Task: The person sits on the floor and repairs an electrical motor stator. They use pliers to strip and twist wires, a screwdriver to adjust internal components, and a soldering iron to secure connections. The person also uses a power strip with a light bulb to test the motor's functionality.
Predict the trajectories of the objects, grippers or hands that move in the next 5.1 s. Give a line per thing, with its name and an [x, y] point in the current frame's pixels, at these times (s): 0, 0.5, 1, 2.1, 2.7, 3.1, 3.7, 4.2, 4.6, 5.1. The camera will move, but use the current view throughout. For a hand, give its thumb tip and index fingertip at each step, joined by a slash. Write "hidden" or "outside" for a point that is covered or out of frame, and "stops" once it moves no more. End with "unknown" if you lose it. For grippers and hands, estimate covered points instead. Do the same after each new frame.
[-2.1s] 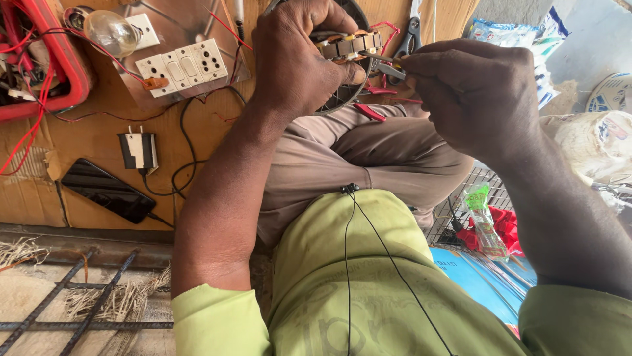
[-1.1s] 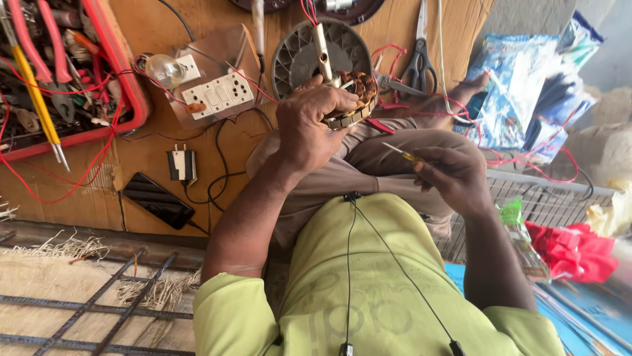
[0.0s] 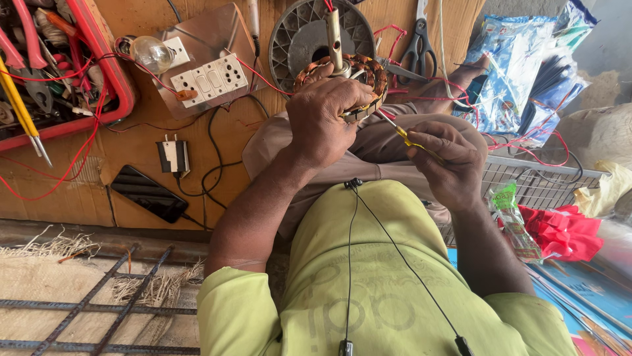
motor stator with copper windings and shaft: [346, 85] [349, 80] [352, 78] [360, 73] [362, 71] [366, 74] [372, 76] [372, 78] [378, 79] [380, 81]
yellow-handled screwdriver: [409, 140] [407, 132] [407, 130] [408, 118] [409, 121] [407, 123] [410, 127] [409, 127] [414, 122] [417, 121]
left hand: [370, 106]/[366, 99] [366, 100]/[372, 87] [367, 96]/[373, 84] [371, 95]/[375, 70] [373, 95]/[374, 66] [374, 101]/[382, 77] [378, 100]/[388, 82] [380, 101]/[389, 81] [383, 94]/[391, 77] [382, 94]/[389, 75]
right hand: [412, 153]/[410, 137] [413, 148]/[410, 132] [414, 147]/[411, 131] [417, 135]/[415, 116] [420, 136]/[417, 118] [419, 137]/[415, 122] [420, 139]/[417, 125] [417, 140]/[416, 126] [420, 136]/[420, 121] [422, 136]/[423, 118]

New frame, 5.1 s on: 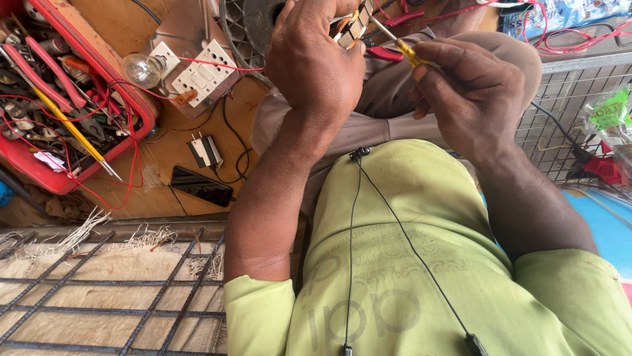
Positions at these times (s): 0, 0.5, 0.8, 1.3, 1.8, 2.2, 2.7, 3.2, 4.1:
motor stator with copper windings and shaft: [344, 20] [346, 20] [344, 11] [351, 12] [354, 10] [353, 14] [333, 13] [323, 26] [296, 30]
yellow-handled screwdriver: [410, 54] [407, 54] [407, 51] [421, 49] [426, 53] [425, 55] [417, 54] [485, 9] outside
left hand: [358, 34]/[347, 10] [361, 36]/[352, 13] [361, 36]/[351, 8] [365, 42]/[354, 9] [367, 41]/[357, 7] [365, 42]/[354, 11] [366, 41]/[329, 5] [363, 45]/[323, 25] [332, 39]/[286, 26]
right hand: [421, 72]/[416, 48] [417, 71]/[412, 59] [419, 69]/[412, 48] [440, 59]/[433, 39] [430, 68]/[431, 45] [436, 72]/[436, 55] [436, 69]/[429, 41] [485, 50]/[494, 1] outside

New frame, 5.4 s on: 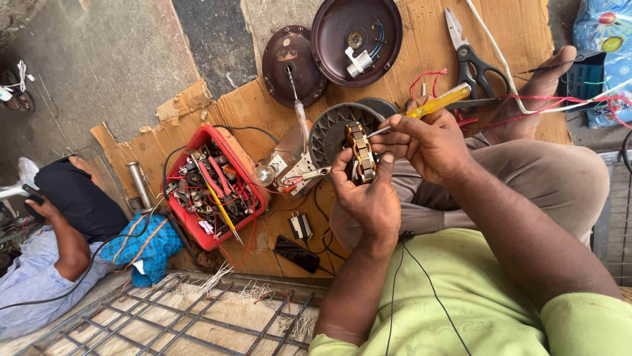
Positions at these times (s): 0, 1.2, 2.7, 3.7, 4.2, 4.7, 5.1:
motor stator with copper windings and shaft: [359, 152] [335, 170] [327, 167] hidden hidden [320, 182] [334, 151]
yellow-handled screwdriver: [427, 108] [449, 132] [365, 174] [362, 169] [370, 164] [365, 164] [361, 164]
left hand: [389, 158]/[354, 150] [339, 186]/[320, 160] [334, 178]/[317, 157] unknown
right hand: [398, 118]/[403, 114] [451, 120]/[449, 109] [382, 187]/[372, 171] [370, 180]/[359, 165] [375, 170]/[362, 157] [351, 201]/[334, 180] [372, 173]/[360, 154]

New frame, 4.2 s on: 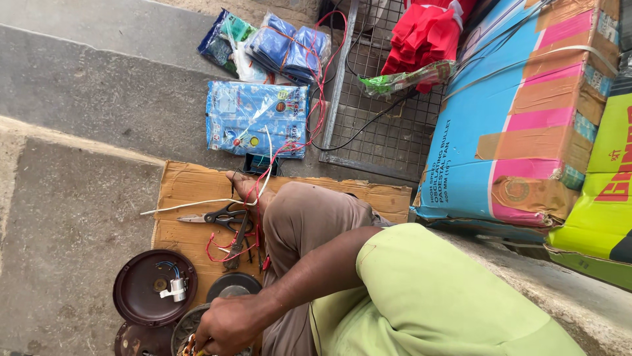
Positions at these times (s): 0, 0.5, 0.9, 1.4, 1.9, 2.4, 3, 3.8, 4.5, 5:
yellow-handled screwdriver: [200, 353] outside outside [197, 354] [201, 349] [195, 351] [223, 349] [127, 321] outside outside
right hand: [205, 353]/[193, 355] outside outside [208, 354]/[196, 351] [215, 351]/[202, 345] [207, 352]/[194, 348] [232, 350]/[214, 346] [122, 318]/[117, 326] outside outside

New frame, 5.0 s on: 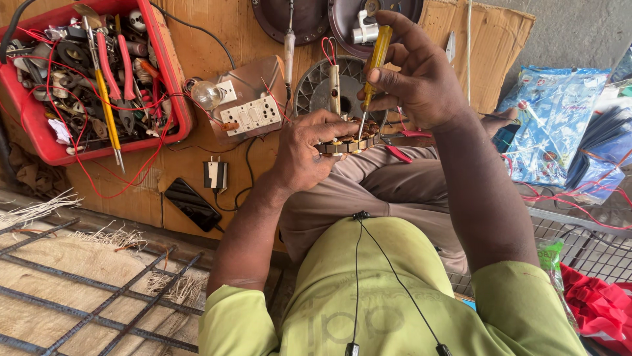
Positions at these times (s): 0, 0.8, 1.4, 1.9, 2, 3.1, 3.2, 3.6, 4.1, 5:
motor stator with copper windings and shaft: [347, 142] [346, 141] [348, 141] [347, 138] [347, 141] [348, 142] [348, 142] [349, 137] [350, 139] [327, 136]
yellow-handled screwdriver: [375, 67] [370, 67] [373, 63] [370, 62] [373, 59] [368, 63] [369, 62] [368, 62] [376, 57] [360, 70]
left hand: [343, 148]/[357, 124] [349, 148]/[357, 122] [347, 151]/[358, 121] [349, 149]/[357, 120] [346, 150]/[357, 119] [349, 152]/[358, 121] [349, 153]/[357, 122] [349, 150]/[356, 121] [350, 151]/[358, 120] [329, 151]/[338, 124]
right hand: [371, 75]/[378, 17] [363, 72]/[370, 13] [367, 69]/[375, 11] [366, 67]/[371, 11] [368, 65]/[376, 10] [364, 72]/[368, 13] [364, 72]/[368, 13] [360, 74]/[365, 14] [372, 65]/[381, 3] [368, 91]/[360, 25]

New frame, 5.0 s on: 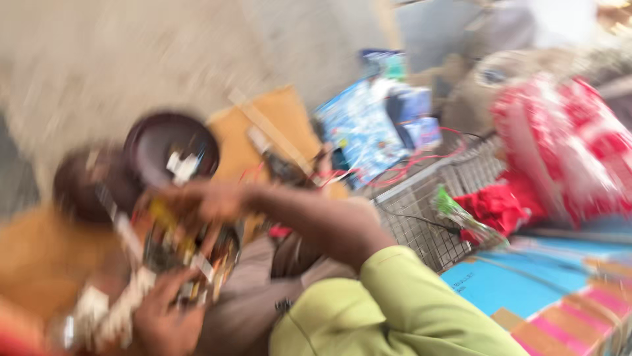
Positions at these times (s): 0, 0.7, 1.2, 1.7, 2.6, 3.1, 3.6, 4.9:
motor stator with copper windings and shaft: [196, 287] [202, 273] [205, 269] stops
yellow-handled screwdriver: [173, 229] [169, 190] [174, 203] [179, 205] [175, 206] stops
left hand: [208, 294]/[195, 272] [215, 285]/[197, 269] [223, 279]/[202, 258] stops
right hand: [189, 239]/[148, 203] [181, 182]/[159, 166] [174, 217]/[148, 172] [178, 220]/[157, 177] [175, 219]/[150, 178] [174, 221]/[146, 179] stops

